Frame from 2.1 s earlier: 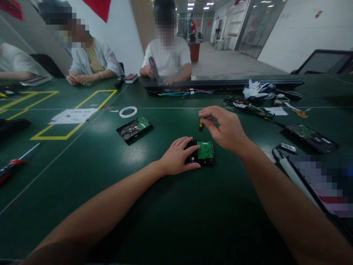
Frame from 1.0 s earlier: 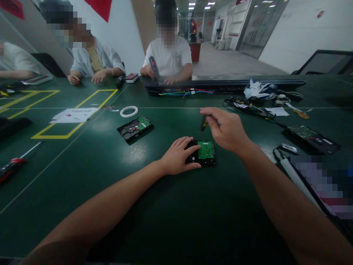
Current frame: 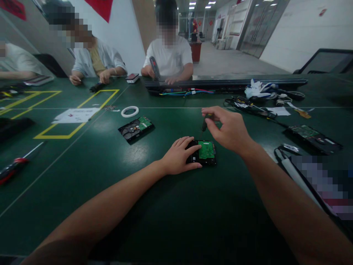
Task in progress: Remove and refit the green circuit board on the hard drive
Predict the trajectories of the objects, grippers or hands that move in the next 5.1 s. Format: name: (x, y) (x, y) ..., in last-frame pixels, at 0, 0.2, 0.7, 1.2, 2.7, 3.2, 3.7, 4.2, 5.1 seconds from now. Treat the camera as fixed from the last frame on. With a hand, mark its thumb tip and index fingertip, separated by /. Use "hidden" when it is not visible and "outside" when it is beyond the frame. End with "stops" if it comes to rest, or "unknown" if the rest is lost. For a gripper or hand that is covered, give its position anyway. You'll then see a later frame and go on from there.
left hand: (200, 167)/(201, 146) (200, 167)/(201, 146) (200, 167)/(201, 146) (200, 167)/(201, 146) (200, 165)/(200, 145) (200, 164)/(200, 146) (238, 186)/(243, 172) unknown

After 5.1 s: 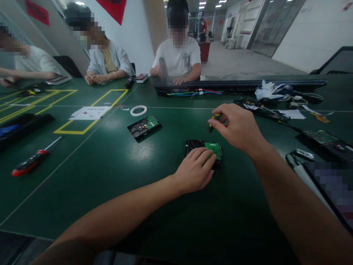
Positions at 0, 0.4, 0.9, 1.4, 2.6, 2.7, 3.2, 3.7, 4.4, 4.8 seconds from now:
right hand: (210, 120)/(212, 116) (213, 119)/(213, 115) (216, 119)/(212, 115) (219, 118)/(214, 113) (211, 119)/(217, 117) (212, 119)/(217, 119) (215, 119)/(215, 119) (217, 120)/(210, 114) (219, 122)/(206, 118) (220, 122)/(208, 118)

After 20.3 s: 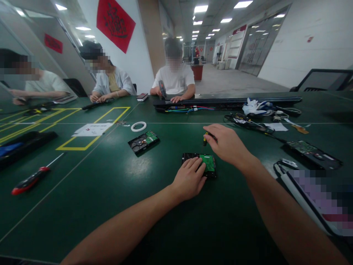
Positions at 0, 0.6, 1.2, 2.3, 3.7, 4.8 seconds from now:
left hand: (205, 177)/(207, 164) (206, 176)/(207, 165) (207, 177)/(207, 164) (206, 176)/(203, 176) (207, 179)/(210, 168) (206, 178)/(209, 168)
right hand: (206, 134)/(202, 128) (205, 135)/(203, 131) (207, 134)/(204, 131) stops

